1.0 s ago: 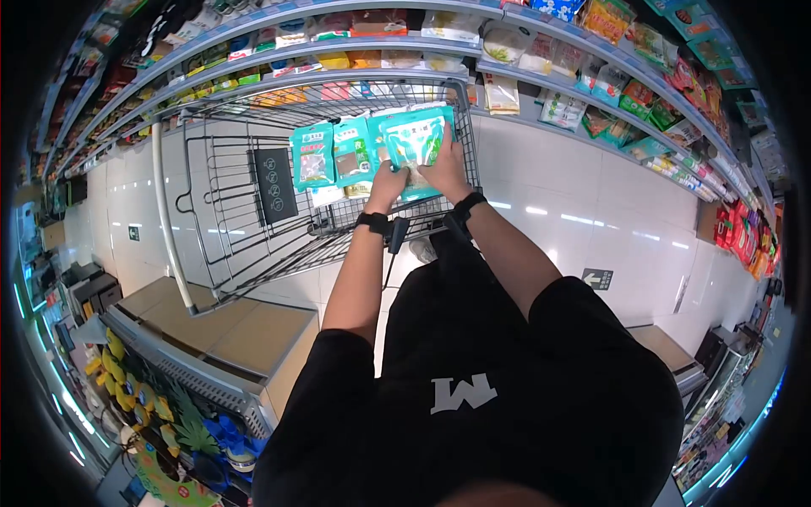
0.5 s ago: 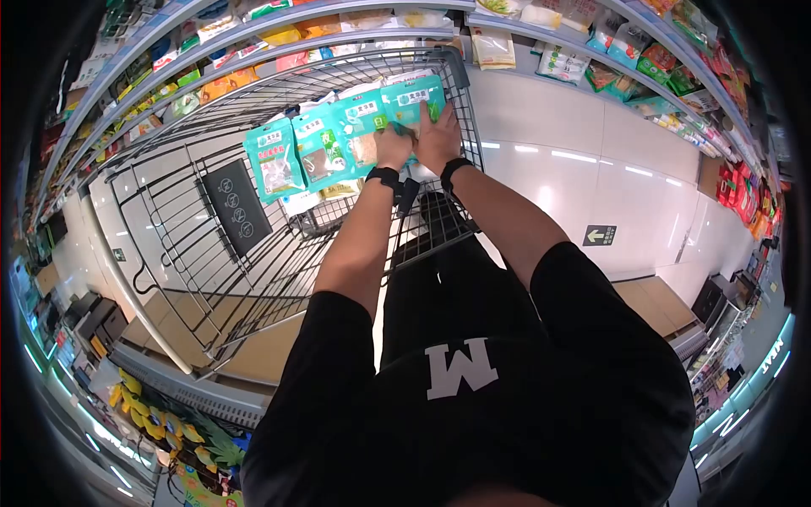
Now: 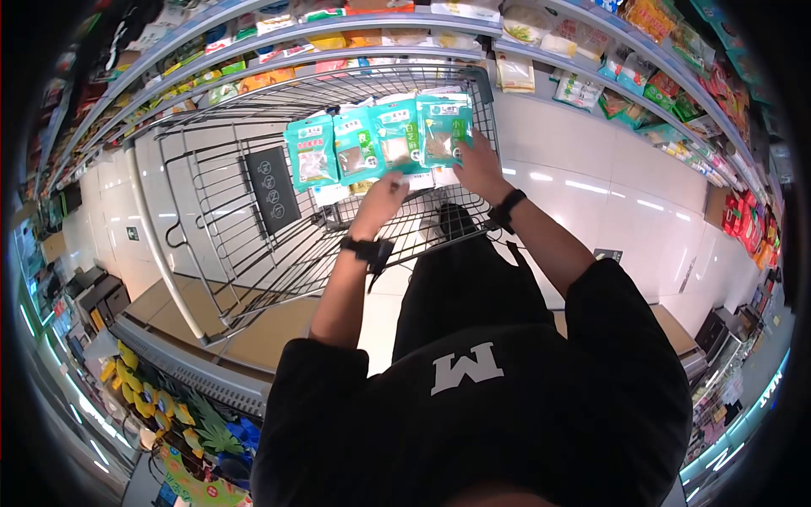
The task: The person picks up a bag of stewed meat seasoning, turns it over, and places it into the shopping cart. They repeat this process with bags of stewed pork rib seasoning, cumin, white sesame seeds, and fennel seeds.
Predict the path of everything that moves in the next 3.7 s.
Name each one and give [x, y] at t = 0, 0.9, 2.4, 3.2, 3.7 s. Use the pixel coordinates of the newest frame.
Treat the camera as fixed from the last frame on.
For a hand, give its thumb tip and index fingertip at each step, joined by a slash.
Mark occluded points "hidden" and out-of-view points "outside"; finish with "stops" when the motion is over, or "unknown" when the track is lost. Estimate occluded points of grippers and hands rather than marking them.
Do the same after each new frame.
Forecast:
metal shopping cart: [317, 184] [320, 179] [270, 181] [293, 183] [293, 183]
left hand: [407, 187]/[399, 178] [376, 257]/[358, 249] [326, 238]/[324, 239] [462, 66]/[457, 55] unknown
right hand: [459, 166]/[462, 139] [485, 172]/[491, 135] [565, 164]/[564, 156] [723, 81]/[716, 68] unknown

